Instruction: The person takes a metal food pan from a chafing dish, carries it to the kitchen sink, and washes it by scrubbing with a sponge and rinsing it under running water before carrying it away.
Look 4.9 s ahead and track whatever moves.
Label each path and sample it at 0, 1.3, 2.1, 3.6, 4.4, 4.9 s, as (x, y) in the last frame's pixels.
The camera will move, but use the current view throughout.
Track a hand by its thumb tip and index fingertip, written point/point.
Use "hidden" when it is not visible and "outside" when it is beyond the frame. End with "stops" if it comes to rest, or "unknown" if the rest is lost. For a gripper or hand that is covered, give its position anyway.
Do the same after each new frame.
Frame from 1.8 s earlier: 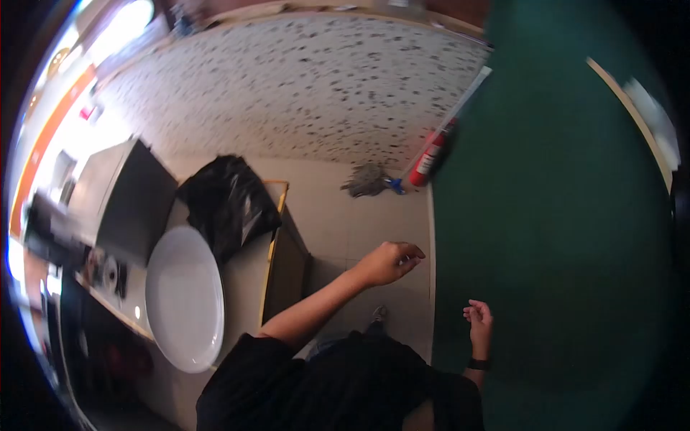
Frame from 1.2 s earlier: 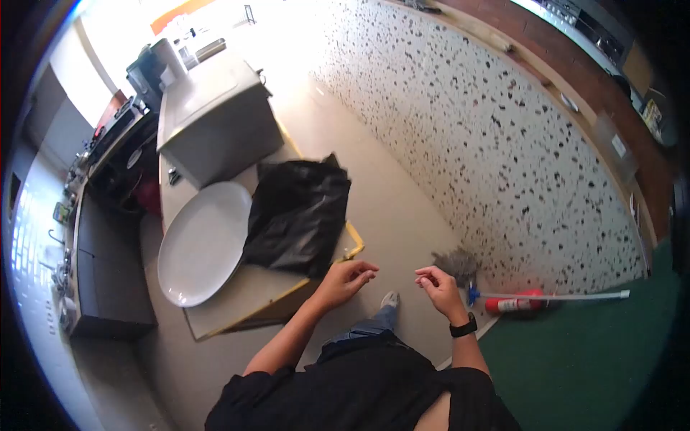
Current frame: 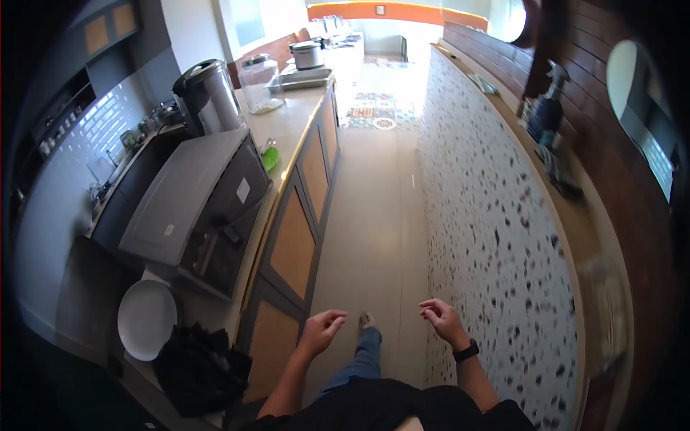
left hand: (340, 319)/(343, 316) (392, 100)/(392, 102) (390, 65)/(390, 66) (399, 46)/(400, 47) (388, 41)/(388, 42) (390, 36)/(391, 37)
right hand: (429, 310)/(425, 307) (406, 94)/(404, 94) (407, 71)/(406, 72) (409, 54)/(409, 54) (395, 40)/(395, 40) (400, 41)/(400, 41)

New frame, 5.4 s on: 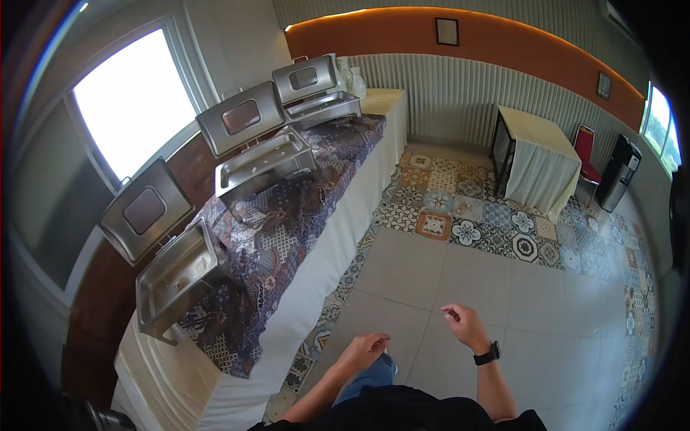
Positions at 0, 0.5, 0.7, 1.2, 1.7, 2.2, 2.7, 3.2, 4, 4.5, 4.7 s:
rectangular steel food pan: (321, 107) (321, 107) (321, 107) (321, 107) (321, 107) (323, 104) (324, 104) (323, 105) (324, 103) (326, 92) (328, 90)
left hand: (386, 343)/(388, 339) (396, 183)/(398, 180) (408, 156)/(411, 155) (385, 118)/(386, 118) (330, 104)/(329, 104) (297, 115)/(288, 114) (294, 113)/(290, 116) (292, 116)/(289, 116) (288, 115)/(284, 119) (304, 101)/(302, 104) (317, 92)/(314, 96)
right hand: (450, 315)/(447, 310) (435, 199)/(433, 198) (441, 183)/(439, 180) (420, 117)/(419, 117) (370, 98)/(369, 99) (350, 93)/(349, 90) (346, 90)/(345, 91) (350, 89)/(349, 92) (348, 89)/(345, 89) (352, 79)/(346, 82) (349, 77)/(343, 82)

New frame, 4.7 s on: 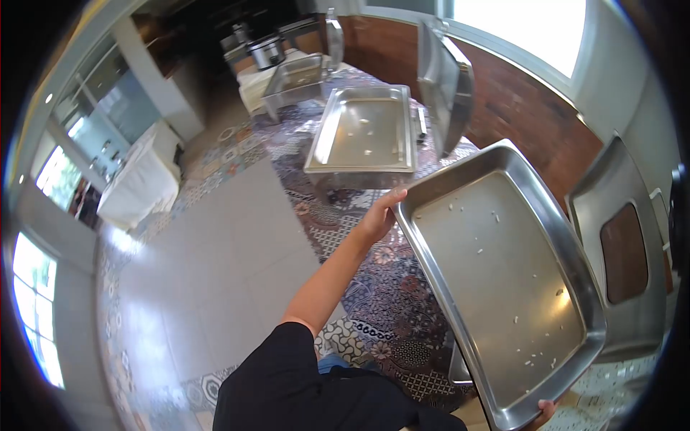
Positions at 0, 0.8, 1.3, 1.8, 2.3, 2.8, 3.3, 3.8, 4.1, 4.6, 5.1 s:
rectangular steel food pan: (498, 282) (206, 333) (163, 340) (136, 270) (134, 227) (140, 189) (151, 157) (157, 143) (157, 126) (173, 109) (180, 97)
left hand: (402, 188)/(417, 188) (138, 349)/(147, 338) (126, 383)/(129, 373) (111, 332)/(113, 320) (105, 280)/(108, 269) (110, 224)/(116, 217) (126, 177)/(127, 177) (136, 161)/(136, 162) (138, 139)/(138, 139) (154, 121)/(153, 121) (164, 110)/(163, 110)
right hand: (544, 399)/(555, 373) (322, 379)/(317, 343) (222, 334)/(219, 316) (166, 230)/(174, 223) (162, 195)/(166, 190) (161, 168)/(166, 166) (173, 135)/(176, 136) (175, 121)/(177, 122) (176, 109)/(177, 110) (191, 92)/(191, 94) (194, 81)/(194, 82)

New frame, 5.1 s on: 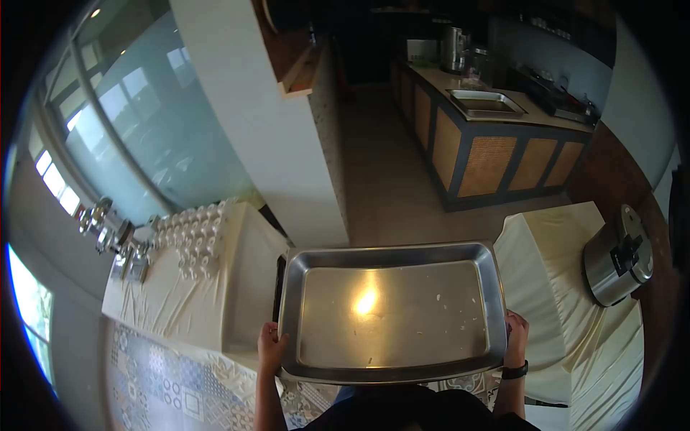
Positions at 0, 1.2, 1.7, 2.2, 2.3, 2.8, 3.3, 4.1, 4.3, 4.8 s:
rectangular steel food pan: (390, 314) (401, 96) (384, 74) (378, 63) (375, 59) (362, 52) (361, 48) (367, 42) (374, 43) (397, 41)
left hand: (286, 336)/(279, 329) (352, 109)/(349, 107) (346, 81)/(344, 79) (348, 68)/(345, 67) (347, 66)/(344, 64) (337, 59)/(335, 58) (339, 51)/(337, 50) (348, 46)/(347, 45) (354, 47)/(353, 46) (384, 42)/(383, 41)
right hand: (509, 316)/(504, 314) (455, 98)/(455, 102) (426, 76)/(427, 80) (411, 63)/(411, 66) (406, 58)/(406, 61) (388, 50)/(388, 52) (383, 48)/(383, 49) (383, 40)/(383, 42) (387, 41)/(388, 43) (404, 39)/(405, 40)

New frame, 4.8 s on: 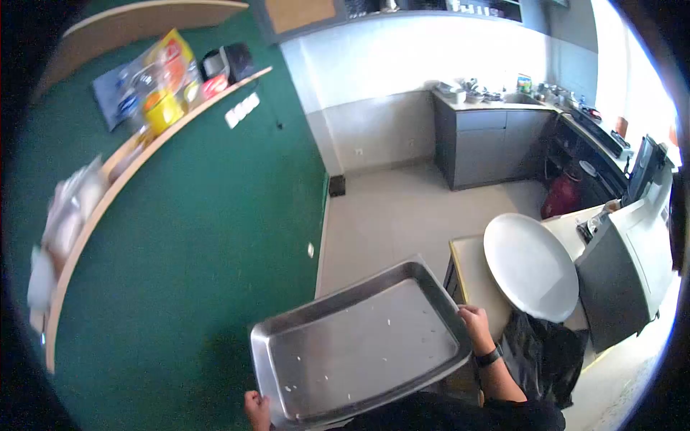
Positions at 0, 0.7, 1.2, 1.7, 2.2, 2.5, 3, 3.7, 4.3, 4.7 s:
rectangular steel food pan: (359, 348) (376, 191) (443, 144) (495, 127) (525, 108) (533, 105) (528, 95) (520, 95) (521, 100) (521, 103)
left hand: (264, 396)/(254, 393) (299, 213)/(294, 211) (394, 132)/(392, 130) (455, 115)/(452, 115) (497, 103)/(495, 102) (509, 99)/(507, 99) (516, 96)/(515, 95) (521, 96)/(520, 96) (528, 102)/(528, 101) (529, 104)/(528, 104)
right hand: (463, 309)/(458, 308) (444, 189)/(443, 191) (492, 171)/(493, 173) (539, 152)/(538, 154) (567, 123)/(565, 126) (569, 117)/(568, 119) (551, 96)/(552, 100) (531, 93)/(531, 95) (522, 95)/(523, 97) (521, 97)/(522, 99)

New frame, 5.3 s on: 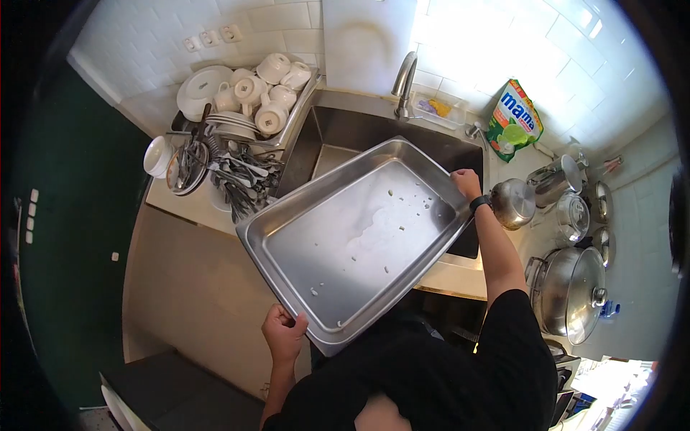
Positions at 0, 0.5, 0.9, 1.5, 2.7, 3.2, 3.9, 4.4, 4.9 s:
rectangular steel food pan: (354, 242) (348, 241) (347, 241) (344, 250) (376, 217) (355, 193) (352, 133) (364, 109) (369, 142)
left hand: (303, 313)/(294, 316) (303, 314)/(293, 318) (304, 312)/(293, 316) (304, 307)/(293, 314) (306, 229)/(293, 241) (324, 183)/(307, 196) (324, 43)/(296, 57) outside/(351, 0) (252, 77)/(238, 80)
right hand: (454, 174)/(454, 175) (426, 109)/(419, 114) (408, 111)/(413, 110) (383, 132)/(374, 130) (382, 144)/(373, 150) (428, 218)/(431, 226) (405, 214)/(405, 215) (395, 219)/(392, 222) (437, 224)/(446, 223)

